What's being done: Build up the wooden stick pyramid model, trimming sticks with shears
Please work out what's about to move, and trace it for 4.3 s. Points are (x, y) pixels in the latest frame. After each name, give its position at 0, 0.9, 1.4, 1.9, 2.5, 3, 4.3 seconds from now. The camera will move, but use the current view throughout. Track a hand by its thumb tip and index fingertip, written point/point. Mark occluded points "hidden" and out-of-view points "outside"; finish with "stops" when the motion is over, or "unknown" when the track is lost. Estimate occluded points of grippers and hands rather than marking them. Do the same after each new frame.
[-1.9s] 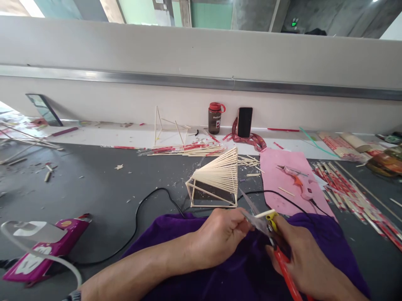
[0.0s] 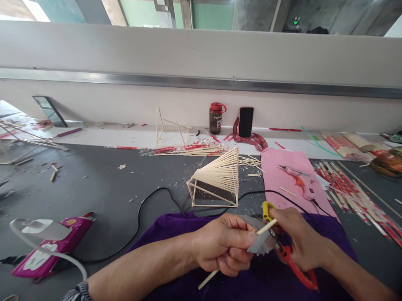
shears with red and yellow handles: (278, 242) (282, 248) (275, 235) (271, 233) (270, 235) (273, 234) (271, 227)
wooden stick: (240, 252) (257, 245) (250, 218) (245, 216) (246, 220) (246, 216) (239, 208)
left hand: (260, 240)/(251, 246) (268, 243)/(258, 280) (262, 221)/(250, 225) (257, 218)/(249, 225) (257, 221)/(250, 228) (259, 223)/(249, 223) (244, 210)/(243, 213)
right hand: (280, 243)/(280, 238) (288, 252)/(283, 244) (277, 239)/(277, 235) (267, 240)/(276, 231) (266, 247)/(270, 232) (275, 237)/(274, 234) (270, 228)/(270, 223)

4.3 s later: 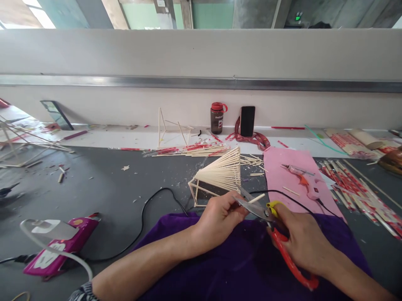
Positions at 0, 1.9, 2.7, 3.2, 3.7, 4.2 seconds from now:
shears with red and yellow handles: (274, 227) hidden (376, 242) stops
wooden stick: (241, 208) (245, 219) (246, 225) (229, 231) (226, 222) (228, 224)
left hand: (246, 210)/(246, 214) (258, 216)/(256, 223) (259, 225)/(259, 232) (252, 231)/(253, 239) (250, 225)/(245, 230) (252, 227)/(251, 234)

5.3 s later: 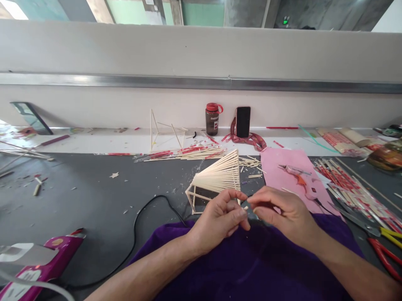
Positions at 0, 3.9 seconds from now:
wooden stick: (237, 207) (214, 194)
left hand: (251, 210)/(247, 202) (187, 193)/(193, 188)

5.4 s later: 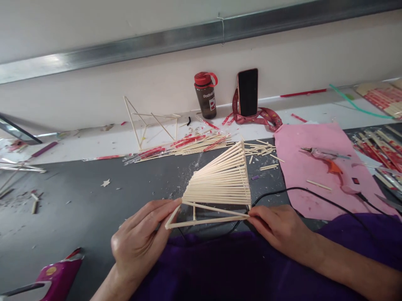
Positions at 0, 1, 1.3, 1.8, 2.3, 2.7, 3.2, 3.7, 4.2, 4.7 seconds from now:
wooden stick: (215, 209) (215, 203) (216, 202) (215, 201) (213, 200) (213, 200) (212, 199) (211, 199) (211, 199) (214, 204)
left hand: (175, 214)/(182, 204) (173, 213)/(180, 202) (173, 213)/(180, 203) (172, 214)/(179, 203) (173, 211)/(176, 199) (174, 210)/(176, 197) (173, 211)/(174, 197) (174, 211)/(176, 198) (171, 213)/(173, 198) (167, 215)/(177, 204)
right hand: (253, 218)/(250, 218) (252, 207)/(252, 209) (254, 206)/(252, 209) (252, 203)/(251, 207) (254, 204)/(251, 209) (253, 203)/(253, 209) (250, 203)/(251, 208) (250, 203)/(248, 210) (248, 202)/(246, 208) (247, 206)/(247, 212)

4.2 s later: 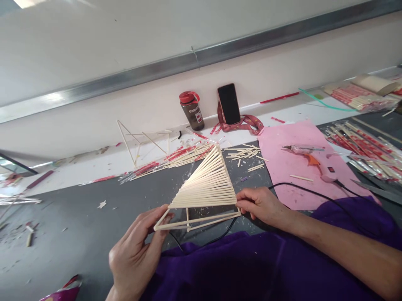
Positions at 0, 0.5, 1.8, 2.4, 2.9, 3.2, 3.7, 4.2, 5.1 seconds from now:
shears with red and yellow handles: (384, 193) (384, 193) (384, 193) (384, 193) hidden hidden hidden hidden outside
wooden stick: (202, 205) (205, 209) (202, 207) (202, 207) (206, 208) (208, 209) (207, 209) (214, 204) outside
left hand: (165, 223)/(165, 209) (160, 224)/(168, 213) (166, 220)/(165, 209) (164, 222)/(165, 210) (164, 223)/(169, 212) (164, 222)/(171, 213) (162, 224)/(172, 213) (152, 224)/(160, 209) (215, 280)/(224, 261)
right hand: (237, 203)/(237, 209) (238, 207)/(239, 214) (238, 205)/(239, 207) (238, 203)/(234, 207) (239, 206)/(237, 210) (239, 209)/(240, 210) (242, 212)/(241, 212) (245, 212)/(247, 217) outside

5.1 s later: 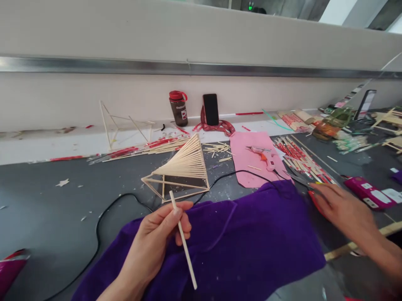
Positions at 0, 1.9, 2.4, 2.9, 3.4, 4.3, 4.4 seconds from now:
shears with red and yellow handles: (314, 189) (203, 213) (212, 211) (214, 211) (215, 223) (213, 228) (213, 229)
wooden stick: (183, 240) hidden hidden (174, 216) (180, 219) (183, 223) (185, 225)
right hand: (312, 197)/(307, 189) (211, 233)/(197, 197) (218, 234)/(206, 195) (219, 237)/(207, 198) (222, 238)/(209, 208) (220, 244)/(207, 209) (219, 245)/(207, 210)

